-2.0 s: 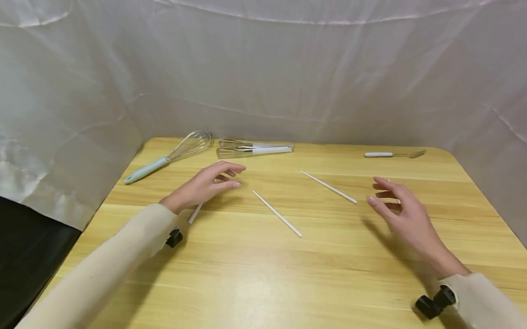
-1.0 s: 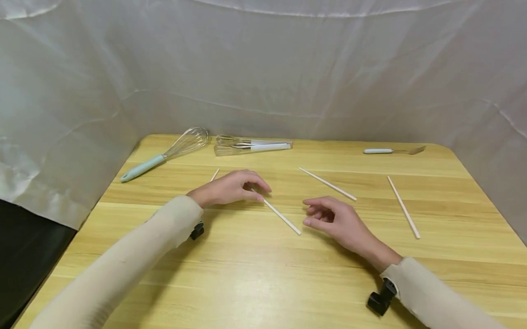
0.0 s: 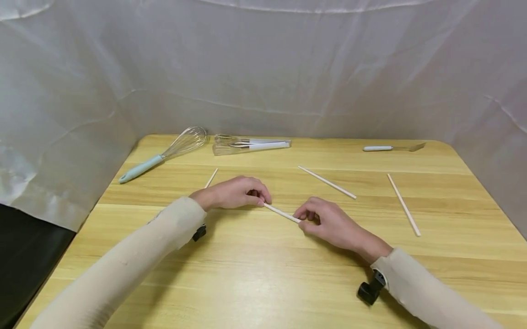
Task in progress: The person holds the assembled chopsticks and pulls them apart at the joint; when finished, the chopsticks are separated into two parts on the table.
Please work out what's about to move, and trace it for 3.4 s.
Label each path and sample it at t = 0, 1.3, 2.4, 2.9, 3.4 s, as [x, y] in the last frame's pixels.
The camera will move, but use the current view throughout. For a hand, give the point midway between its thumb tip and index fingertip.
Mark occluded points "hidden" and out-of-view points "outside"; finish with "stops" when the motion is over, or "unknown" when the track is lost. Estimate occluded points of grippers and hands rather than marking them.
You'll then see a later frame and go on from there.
white chopstick tip half: [264, 204] [273, 203] [282, 207] stops
white chopstick handle half: [294, 219] [312, 207] [317, 209] stops
left hand: [269, 203] [280, 205] [295, 210] stops
right hand: [299, 222] [308, 208] stops

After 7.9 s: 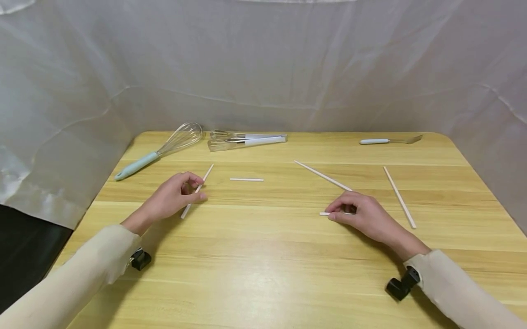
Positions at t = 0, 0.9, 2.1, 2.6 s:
white chopstick tip half: [206, 176] [208, 177] [200, 195] [192, 200]
white chopstick handle half: [189, 207] [194, 207] [227, 206] [225, 202]
left hand: [207, 189] [206, 190] [215, 201] [209, 200]

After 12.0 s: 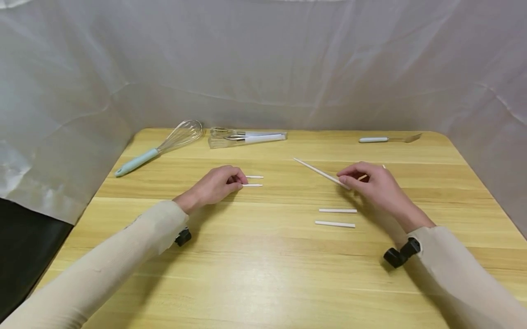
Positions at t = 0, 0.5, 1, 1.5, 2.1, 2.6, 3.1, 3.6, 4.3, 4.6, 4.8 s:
white chopstick tip half: [307, 165] [307, 165] [307, 169] [301, 177] [290, 185] [277, 194] [277, 199] [276, 202] stops
white chopstick handle half: [336, 181] [335, 180] [336, 184] [335, 183] [326, 188] [312, 195] [314, 200] [314, 203] stops
left hand: [246, 185] [246, 185] [246, 185] [245, 185] [252, 180] [273, 190] [282, 202] [285, 205] [288, 207] stops
right hand: [340, 177] [331, 176] [328, 181] [328, 181] [322, 187] [312, 193] [307, 198] [306, 204] [301, 208] [303, 207] [305, 209]

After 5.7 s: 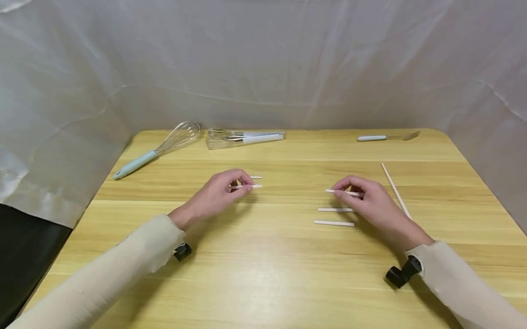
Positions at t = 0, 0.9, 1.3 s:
white chopstick handle half: [344, 193] [337, 201] [335, 202]
right hand: [335, 192] [328, 201] [327, 202]

